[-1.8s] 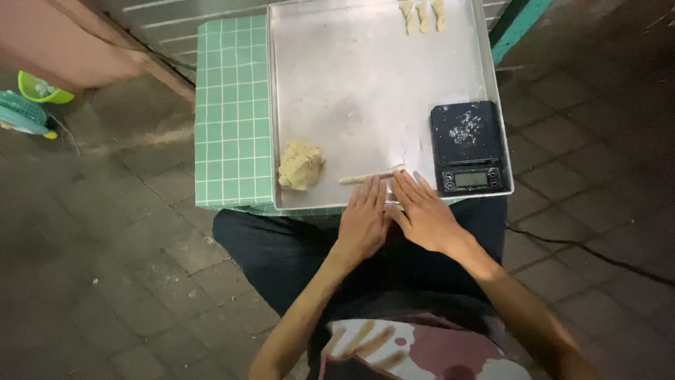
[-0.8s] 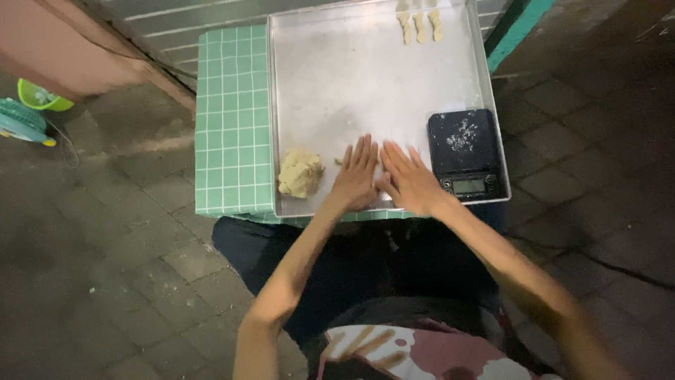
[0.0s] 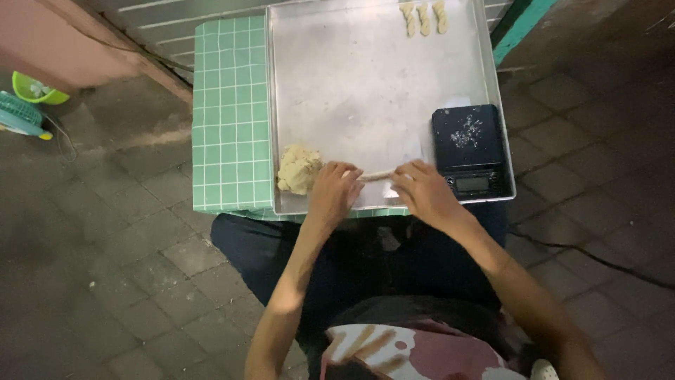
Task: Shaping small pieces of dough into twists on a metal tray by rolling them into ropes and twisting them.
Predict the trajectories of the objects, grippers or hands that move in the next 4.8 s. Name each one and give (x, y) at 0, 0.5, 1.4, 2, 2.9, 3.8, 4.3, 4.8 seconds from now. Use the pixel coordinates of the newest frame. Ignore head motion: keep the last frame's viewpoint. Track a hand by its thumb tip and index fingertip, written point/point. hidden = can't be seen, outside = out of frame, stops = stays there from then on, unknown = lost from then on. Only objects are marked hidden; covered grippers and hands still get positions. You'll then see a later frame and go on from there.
thin dough rope: (374, 176) (376, 173) (383, 156) (388, 145) (395, 169) (398, 166) (392, 166) (382, 138)
left hand: (363, 184)/(361, 174) (377, 178)/(374, 179) (399, 182)/(397, 157) (395, 150)/(392, 115) (387, 177)/(385, 173) (397, 167)/(393, 165) (402, 192)/(394, 166) (399, 144)/(381, 107)
right hand: (396, 189)/(391, 181) (381, 178)/(379, 180) (401, 186)/(401, 162) (388, 157)/(391, 123) (405, 174)/(404, 166) (403, 165)/(405, 169) (395, 201)/(391, 170) (378, 144)/(385, 111)

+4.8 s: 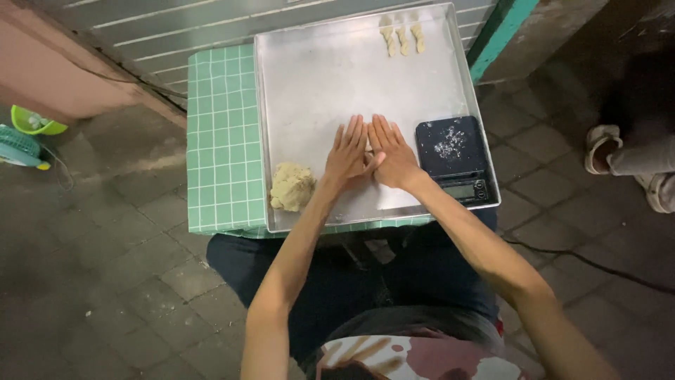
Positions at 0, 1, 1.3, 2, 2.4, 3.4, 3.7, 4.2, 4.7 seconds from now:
thin dough rope: (368, 153) (368, 179) (362, 164) (367, 181) (361, 157) (366, 181) (368, 163) (369, 168) (371, 174)
left hand: (385, 158)/(366, 123) (389, 216)/(363, 185) (380, 168)/(355, 144) (387, 218)/(361, 187) (375, 156)/(352, 133) (395, 229)/(376, 190) (393, 182)/(371, 153) (395, 192)/(371, 156) (394, 195)/(369, 161)
right hand: (365, 158)/(370, 127) (376, 213)/(371, 182) (370, 178)/(364, 143) (380, 221)/(370, 188) (364, 160)/(362, 130) (384, 218)/(380, 189) (376, 184)/(374, 152) (377, 192)/(374, 158) (379, 196)/(375, 163)

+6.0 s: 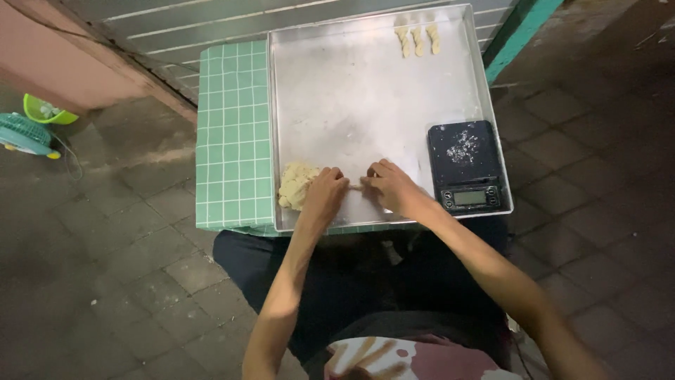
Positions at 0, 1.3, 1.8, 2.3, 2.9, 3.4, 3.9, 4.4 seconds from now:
thin dough rope: (360, 187) (359, 185) (360, 186) (367, 185) (367, 160) (372, 180) (379, 170) (377, 163)
left hand: (346, 188)/(346, 187) (335, 185)/(335, 189) (336, 193)/(332, 189) (363, 213)/(355, 193) (376, 163)/(360, 137) (386, 207)/(368, 177) (396, 201)/(380, 170) (400, 182)/(376, 149)
right hand: (378, 196)/(367, 184) (348, 190)/(347, 192) (344, 191)/(346, 190) (385, 200)/(379, 188) (376, 169)/(374, 143) (381, 206)/(377, 177) (393, 201)/(392, 171) (389, 182)/(386, 152)

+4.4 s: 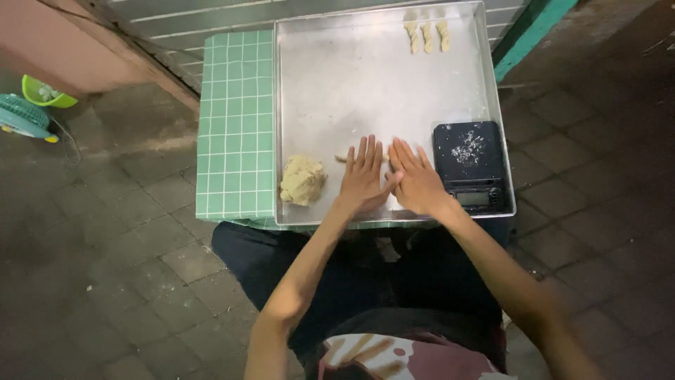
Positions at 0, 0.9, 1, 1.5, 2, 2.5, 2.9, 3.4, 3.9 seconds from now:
thin dough rope: (381, 159) (379, 178) (379, 179) (387, 175) (386, 176) (384, 177) (377, 177) (367, 179) (364, 180)
left hand: (403, 179)/(380, 145) (365, 182)/(361, 182) (365, 182)/(362, 180) (393, 179)/(390, 181) (396, 178)/(391, 181) (384, 179)/(380, 181) (372, 180)/(370, 181) (360, 179)/(358, 182) (342, 178)/(338, 178)
right hand: (392, 179)/(390, 148) (395, 177)/(395, 180) (398, 178)/(398, 180) (407, 177)/(406, 177) (404, 178)/(401, 179) (391, 177)/(396, 182) (384, 181)/(384, 181) (370, 187)/(369, 180) (366, 182)/(362, 180)

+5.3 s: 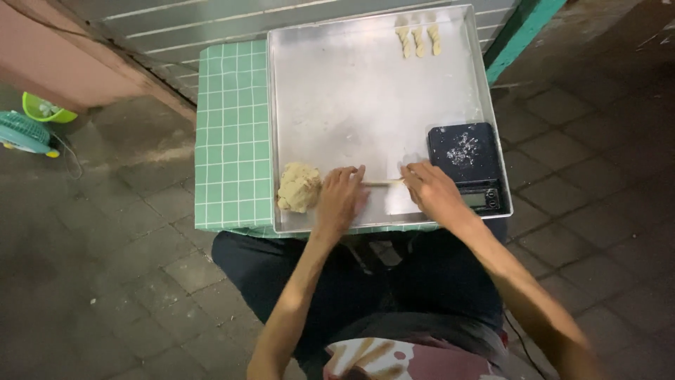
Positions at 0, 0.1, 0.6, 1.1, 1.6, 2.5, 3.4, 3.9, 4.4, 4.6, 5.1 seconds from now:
thin dough rope: (377, 184) (379, 182) (382, 166) (380, 155) (381, 186) (385, 160) (375, 185) (379, 177) (375, 156) (379, 172) (380, 176)
left hand: (367, 192)/(364, 170) (381, 198)/(372, 179) (400, 179)/(381, 147) (396, 157)/(377, 123) (401, 226)/(384, 190) (409, 169)/(390, 134) (356, 187)/(353, 182) (372, 209)/(364, 182) (379, 172)/(357, 143) (382, 202)/(366, 171) (380, 182)/(376, 182)
right hand: (405, 184)/(401, 178) (403, 194)/(402, 175) (387, 183)/(391, 148) (377, 154)/(384, 127) (400, 222)/(393, 193) (388, 168)/(397, 139) (400, 184)/(399, 183) (376, 210)/(372, 184) (358, 172)/(360, 141) (380, 208)/(368, 171) (383, 181)/(389, 185)

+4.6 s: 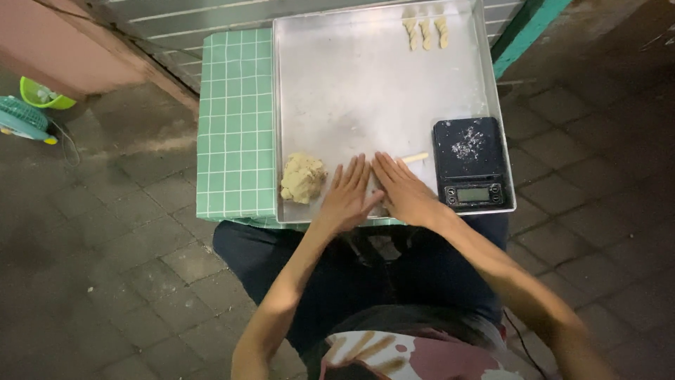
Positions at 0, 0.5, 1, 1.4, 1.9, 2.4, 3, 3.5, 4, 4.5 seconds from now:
thin dough rope: (383, 165) (384, 170) (385, 170) (393, 170) (393, 160) (387, 166) (384, 148) (383, 149) (383, 168) (381, 150)
left hand: (386, 195)/(370, 165) (383, 175)/(379, 175) (385, 172)/(382, 174) (396, 188)/(392, 170) (407, 179)/(390, 147) (403, 198)/(390, 166) (420, 167)/(403, 134) (417, 169)/(401, 137) (402, 207)/(387, 177) (388, 159)/(374, 136)
right hand: (383, 202)/(372, 164) (387, 174)/(393, 178) (392, 171)/(391, 176) (406, 178)/(400, 170) (406, 183)/(401, 149) (407, 203)/(397, 182) (430, 190)/(424, 161) (439, 187)/(434, 156) (413, 192)/(410, 168) (385, 156)/(387, 126)

